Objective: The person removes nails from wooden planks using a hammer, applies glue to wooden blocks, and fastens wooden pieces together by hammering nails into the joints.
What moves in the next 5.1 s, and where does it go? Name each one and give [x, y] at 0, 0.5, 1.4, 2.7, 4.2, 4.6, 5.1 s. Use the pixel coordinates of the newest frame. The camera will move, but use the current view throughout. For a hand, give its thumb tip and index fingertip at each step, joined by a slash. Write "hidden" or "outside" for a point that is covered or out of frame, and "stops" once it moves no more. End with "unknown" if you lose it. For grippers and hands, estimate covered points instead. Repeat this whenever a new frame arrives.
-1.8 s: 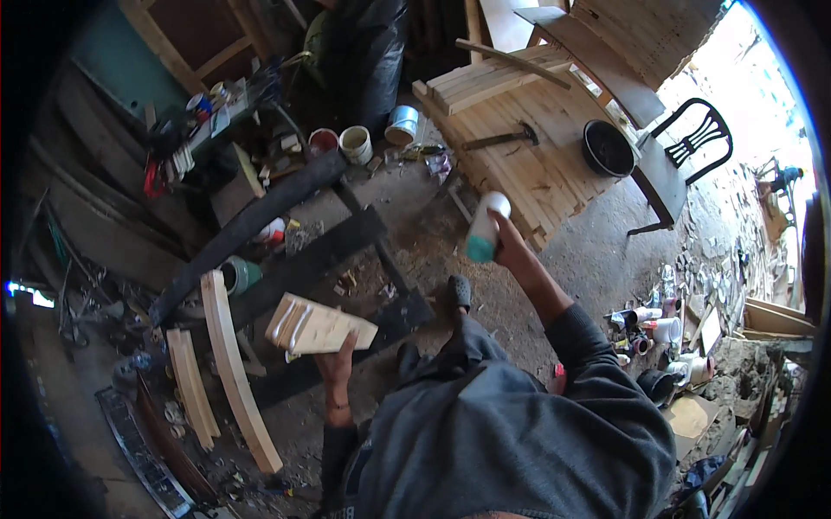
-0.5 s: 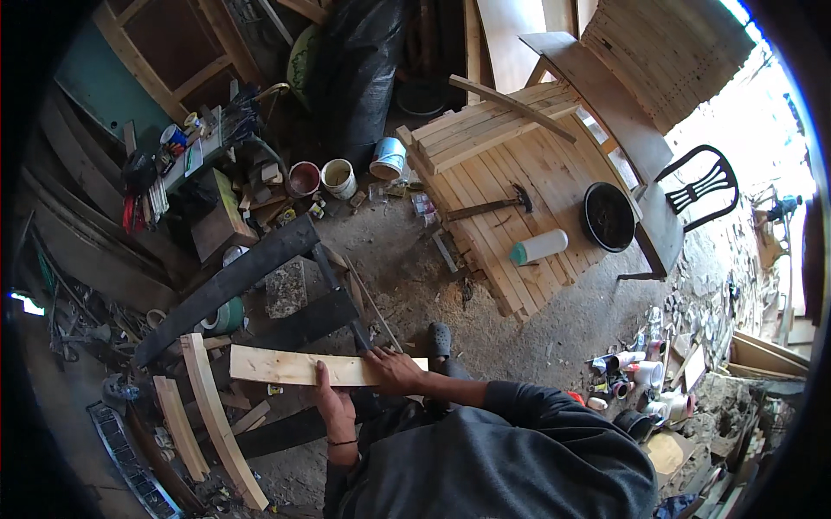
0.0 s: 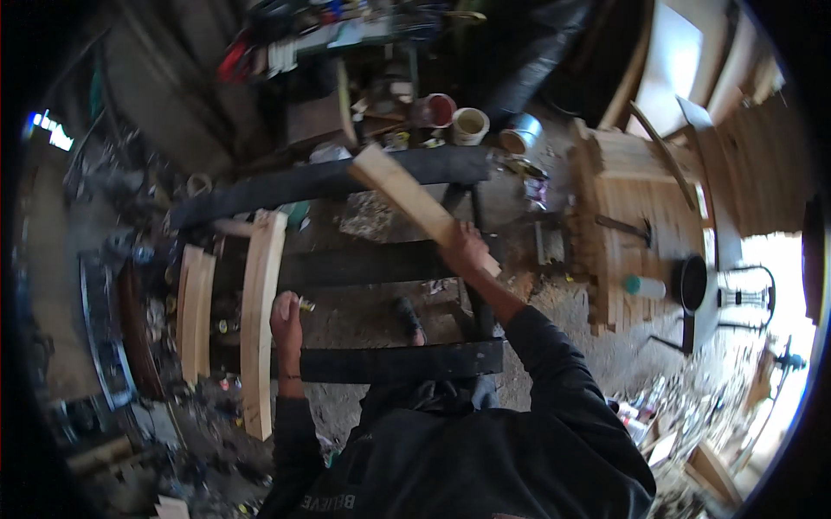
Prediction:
long curved wooden beam with nails: [257, 322] [247, 292] [213, 436] outside outside outside outside
short tapered wooden plank: [418, 205] [417, 181] [517, 336] [508, 403] stops
short tapered wooden plank: [409, 211] [399, 194] [440, 239] stops
left hand: [295, 299]/[290, 294] [242, 304]/[232, 303] [190, 471]/[189, 411] unknown
right hand: [441, 248]/[455, 225] [440, 242]/[455, 216] [519, 352]/[509, 329] [493, 418]/[523, 376] [502, 420]/[517, 395] [504, 421]/[519, 397] [503, 413]/[516, 391]

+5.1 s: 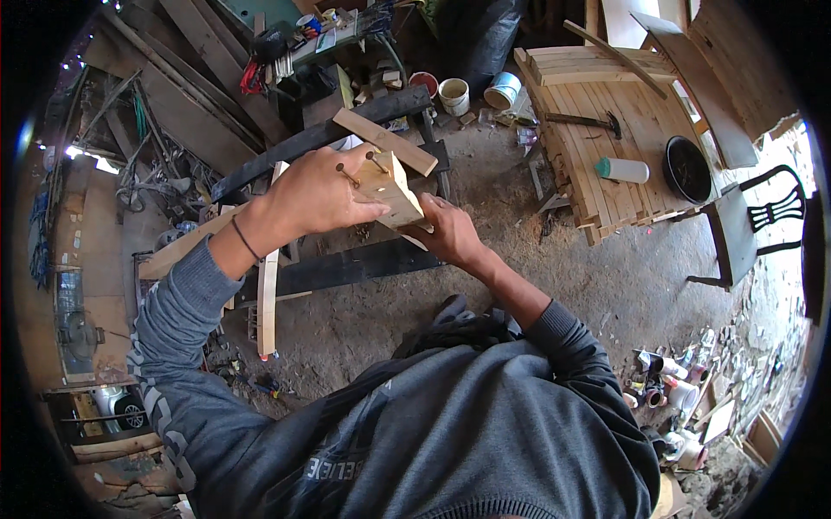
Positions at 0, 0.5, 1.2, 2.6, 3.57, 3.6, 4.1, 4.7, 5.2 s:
claw hammer: [587, 122] [587, 122] [570, 128] [449, 219] [447, 215] [447, 216] [447, 210] [324, 311] [361, 328]
long curved wooden beam with nails: [201, 236] [220, 212] [269, 188] [176, 304] [356, 196] [356, 197] [179, 307] [215, 288] [219, 283]
short tapered wooden plank: [408, 218] [419, 204] [430, 197] [398, 244] [396, 244] [396, 244] [400, 243] [390, 251] [398, 253]
left hand: [380, 211]/[367, 159] [375, 204]/[361, 154] [379, 235]/[365, 201] [378, 237]/[354, 184] [379, 236]/[348, 185] [380, 236]/[348, 186] [378, 229]/[345, 191] [383, 236]/[366, 187] [386, 237]/[372, 187]
right hand: [404, 230]/[414, 208] [448, 205]/[444, 174] [568, 118]/[573, 131] [403, 228]/[402, 209] [405, 218]/[402, 204] [405, 218]/[402, 203] [408, 219]/[404, 204] [535, 252]/[515, 190] [517, 256]/[522, 213]

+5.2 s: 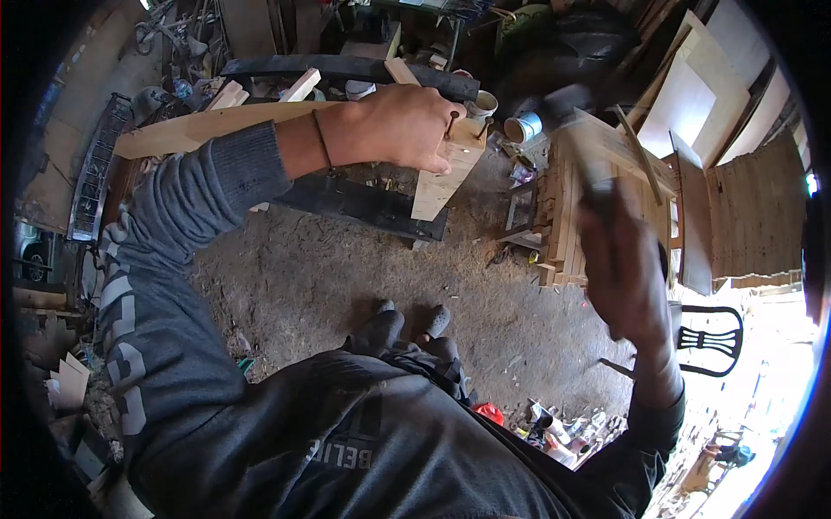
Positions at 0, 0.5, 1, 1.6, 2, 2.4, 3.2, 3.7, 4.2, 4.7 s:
claw hammer: [587, 162] [712, 246] [793, 353] [752, 357] [505, 203] [535, 199] [591, 192] [557, 185] [543, 174] hidden
long curved wooden beam with nails: [240, 118] [239, 116] [236, 118] [240, 119] [239, 117] [241, 115] [244, 114] [245, 109] [256, 97] [253, 97]
short tapered wooden plank: [438, 186] [437, 187] [436, 190] [438, 194] [435, 196] [443, 199] [446, 202] [442, 190] [442, 181] [445, 177]
left hand: [437, 166]/[448, 120] [445, 169]/[450, 121] [439, 170]/[445, 127] [438, 170]/[437, 126] [436, 168]/[438, 126] [447, 174]/[450, 123] [443, 173]/[452, 127] [436, 153]/[445, 116] [409, 138]/[406, 94] [411, 134]/[405, 91]
right hand: [590, 212]/[602, 187] [746, 278]/[746, 249] [734, 274]/[737, 246] [707, 277]/[715, 248] [543, 265]/[549, 239] [756, 314]/[770, 281] [568, 250]/[568, 245] [553, 238]/[561, 231] [549, 215]/[560, 208] unknown

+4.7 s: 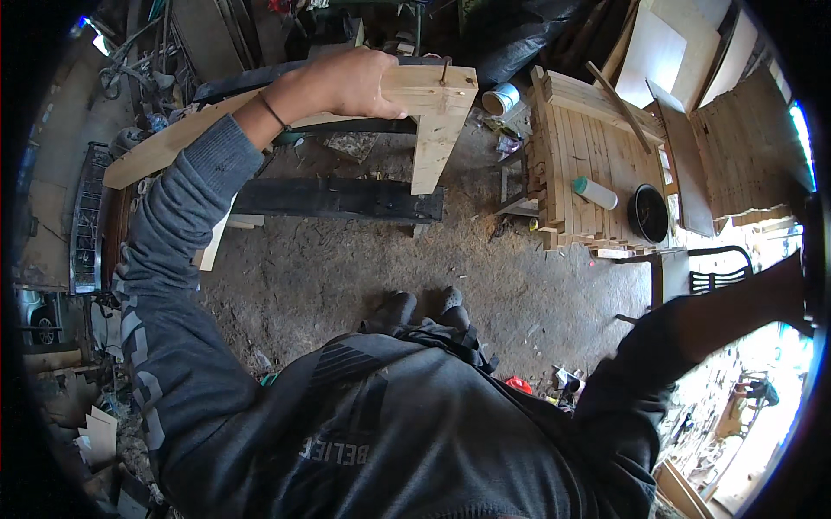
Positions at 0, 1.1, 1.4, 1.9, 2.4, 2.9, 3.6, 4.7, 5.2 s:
claw hammer: hidden hidden hidden [574, 191] [478, 241] [566, 167] [495, 132] [714, 128] [499, 127]
long curved wooden beam with nails: [234, 108] [272, 176] [270, 175] [262, 153] [263, 149] [217, 130] [272, 130] [270, 139] [277, 137]
short tapered wooden plank: [434, 152] [498, 247] [487, 237] [444, 193] [451, 169] [422, 167] [417, 161] stops
left hand: [394, 116]/[380, 77] [358, 102]/[369, 129] [361, 121]/[365, 137] [370, 139]/[346, 106] [384, 149]/[361, 108] [382, 143]/[371, 94] [368, 133]/[364, 90] [367, 128]/[335, 107] [361, 122]/[332, 110]

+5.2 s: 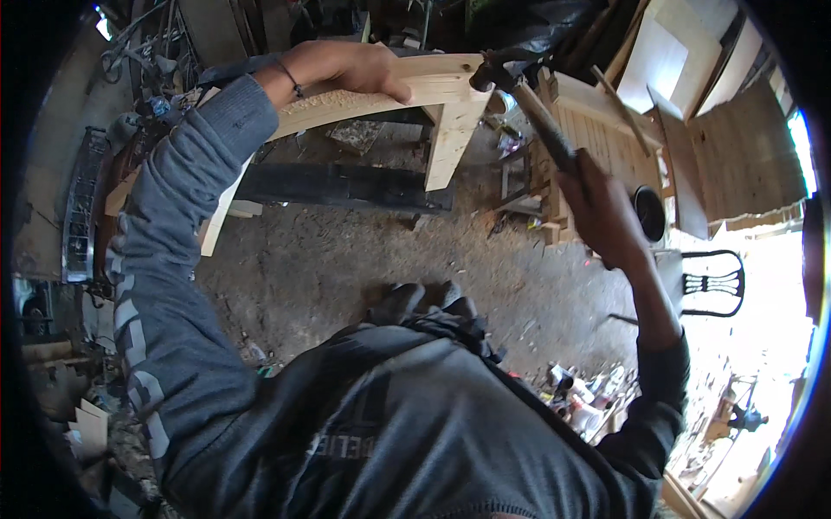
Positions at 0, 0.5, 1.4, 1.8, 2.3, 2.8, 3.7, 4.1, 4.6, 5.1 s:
claw hammer: [541, 123] [556, 164] [565, 193] [575, 166] stops
long curved wooden beam with nails: [312, 110] [325, 105] outside hidden [209, 212] [225, 145] [222, 82] [240, 99] [303, 54] [327, 46]
short tapered wooden plank: [448, 145] [460, 147] [253, 81] [284, 131] [198, 218] [160, 272] [134, 145] [157, 144] [155, 116] [163, 111]
short tapered wooden plank: hidden hidden [422, 81] [422, 81] [402, 72] [425, 86] [516, 117] [502, 119] [476, 52] [472, 128]
left hand: [404, 104]/[369, 91] [407, 106]/[367, 94] outside/[249, 2] [132, 79]/[182, 40] [67, 275]/[75, 260] [90, 247]/[98, 234] [144, 117]/[155, 92] [166, 124]/[189, 105] [316, 79]/[304, 37] [332, 67]/[309, 38]
right hand: [576, 167]/[582, 162] [692, 160]/[708, 139] [560, 208]/[566, 206] [534, 148]/[536, 145] [426, 116]/[436, 102] [428, 85]/[434, 88] [544, 100]/[532, 94] [524, 114]/[516, 111] [454, 80]/[484, 71] [444, 141]/[482, 121]

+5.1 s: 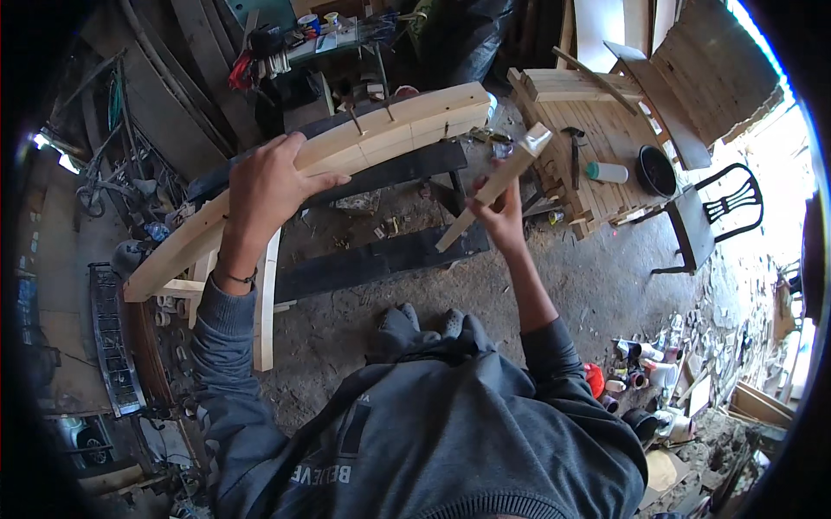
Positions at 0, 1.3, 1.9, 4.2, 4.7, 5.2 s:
short tapered wooden plank: [182, 288] [174, 286] [178, 282] [189, 268] [189, 271] [194, 266]
short tapered wooden plank: [496, 186] [427, 213] [401, 205] stops
left hand: [342, 178]/[299, 152] [344, 180]/[301, 151] [350, 185]/[305, 163] [350, 191]/[312, 158] stops
right hand: [469, 203]/[494, 166] [432, 192]/[444, 185] [398, 176]/[411, 175] [397, 173]/[410, 158] [397, 178]/[408, 163] [395, 179]/[406, 165]

